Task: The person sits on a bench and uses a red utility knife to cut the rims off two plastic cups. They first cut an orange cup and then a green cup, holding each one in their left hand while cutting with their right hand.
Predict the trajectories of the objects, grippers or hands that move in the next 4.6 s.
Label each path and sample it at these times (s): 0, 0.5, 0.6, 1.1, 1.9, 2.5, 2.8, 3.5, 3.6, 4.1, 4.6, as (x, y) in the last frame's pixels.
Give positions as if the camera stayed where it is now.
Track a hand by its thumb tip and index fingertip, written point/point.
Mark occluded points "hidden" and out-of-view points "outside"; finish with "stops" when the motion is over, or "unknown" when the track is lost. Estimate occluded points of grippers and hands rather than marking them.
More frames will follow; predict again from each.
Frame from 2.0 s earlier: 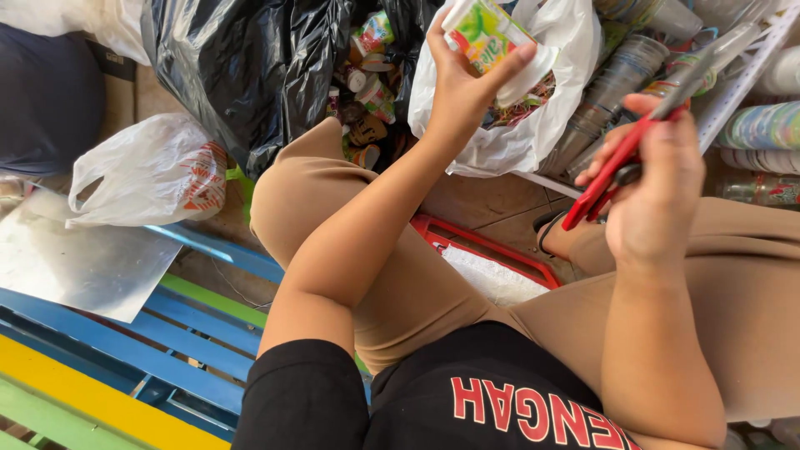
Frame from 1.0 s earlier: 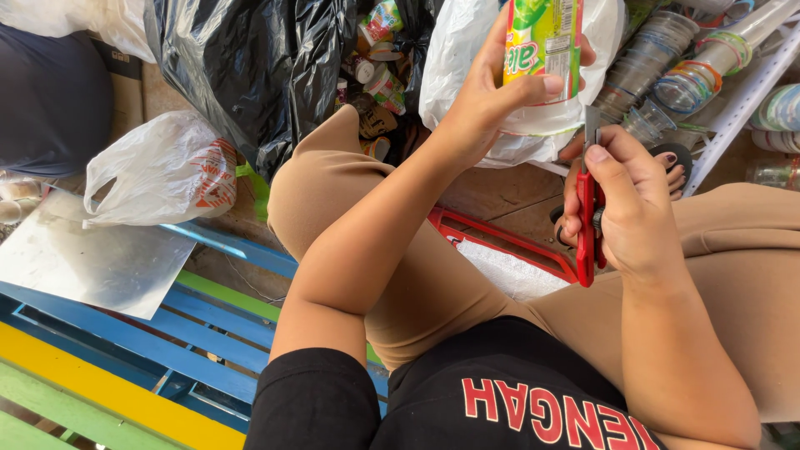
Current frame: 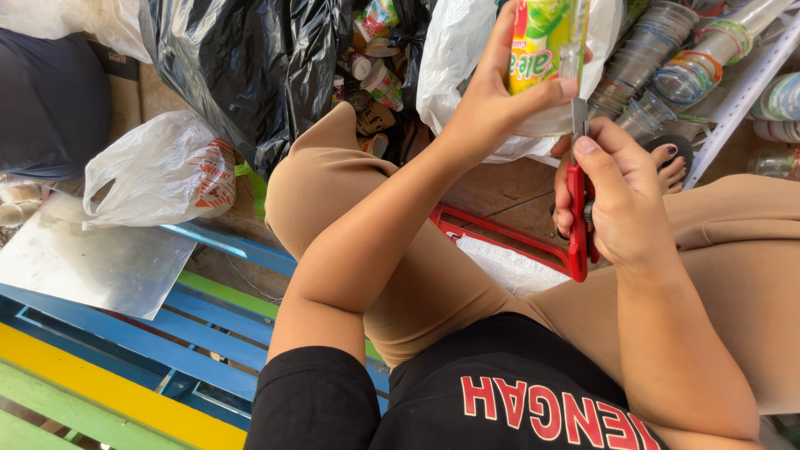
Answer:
red utility knife: (579, 196) (584, 193) (585, 193) (583, 197) (587, 193) (590, 193) (586, 193) (585, 194) (587, 192) (588, 193) (596, 185)
white cup with green-orange label: (546, 53) (533, 50) (532, 50) (527, 41) (546, 49) (545, 47) (540, 44) (535, 45) (537, 44) (537, 40) (545, 34)
left hand: (568, 93)/(552, 5) (545, 79)/(545, 6) (543, 81)/(545, 4) (541, 77)/outside (561, 81)/outside (573, 78)/outside (572, 70)/outside (528, 75)/outside (534, 78)/outside (543, 72)/outside (570, 70)/outside
right hand: (585, 141)/(562, 149) (591, 138)/(569, 147) (593, 139)/(571, 145) (587, 142)/(571, 151) (595, 132)/(576, 143) (596, 135)/(582, 142) (589, 134)/(571, 145) (587, 134)/(567, 144) (588, 133)/(569, 141) (592, 134)/(570, 142) (602, 124)/(582, 130)

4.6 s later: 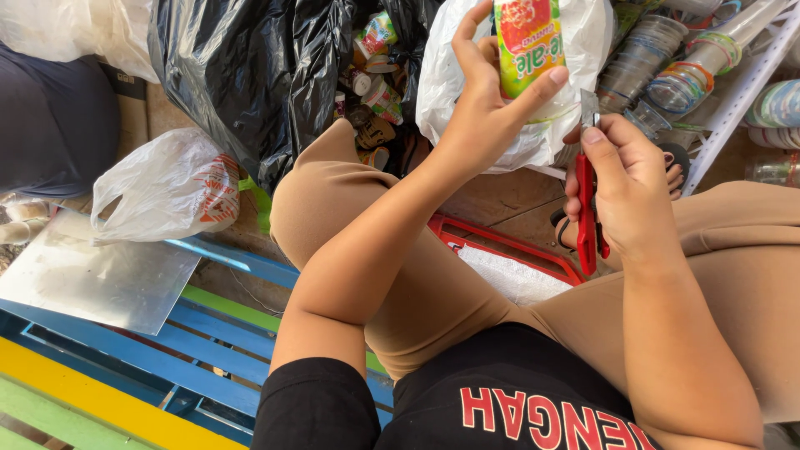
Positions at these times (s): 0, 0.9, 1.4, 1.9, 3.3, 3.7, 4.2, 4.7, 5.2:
red utility knife: (588, 190) (581, 197) (578, 197) (578, 196) (583, 194) (582, 195) (583, 192) (608, 171) (609, 166)
white cup with green-orange label: (531, 48) (534, 51) (525, 51) (537, 57) (530, 54) (530, 53) (538, 57) (543, 63) (562, 79)
left hand: (555, 81)/(483, 5) (553, 90)/(507, 7) (550, 88)/(517, 9) (554, 96)/(526, 17) (553, 85)/(514, 7) (554, 86)/(511, 7) (561, 89)/(519, 12) (562, 99)/(526, 10) (564, 109)/(554, 44)
right hand: (591, 131)/(572, 138) (579, 143)/(564, 156) (577, 142)/(559, 152) (578, 139)/(558, 151) (585, 137)/(568, 148) (583, 138)/(567, 151) (587, 135)/(570, 148) (587, 156)/(602, 121) (573, 164)/(583, 156)

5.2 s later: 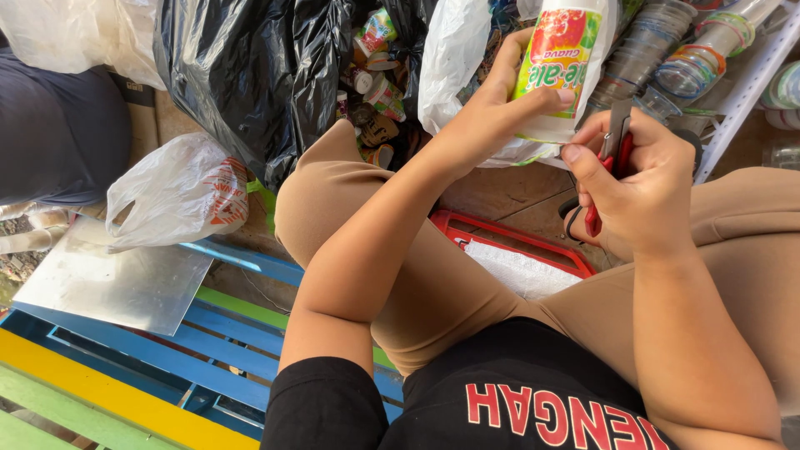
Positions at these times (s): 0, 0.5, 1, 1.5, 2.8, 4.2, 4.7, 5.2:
red utility knife: (609, 156) (605, 148) (612, 132) (590, 138) (591, 139) (571, 178) stops
white cup with green-orange label: (558, 67) (548, 62) (540, 59) (474, 30) hidden hidden hidden hidden
white cup with green guava label: hidden hidden hidden hidden (533, 48) (527, 41) (527, 47) (516, 44)
left hand: (560, 99)/(549, 32) (558, 95)/(532, 35) (563, 88)/(519, 24) (501, 22)/outside (514, 27)/(529, 29) (526, 47)/outside (535, 61)/outside (525, 52)/outside
right hand: (571, 155)/(581, 146) (574, 134)/(590, 126) (578, 126)/(586, 135) (570, 106)/(574, 111) (583, 114)/(586, 92) (574, 129)/(564, 130) (563, 133)/(551, 134) (567, 133)/(557, 132)

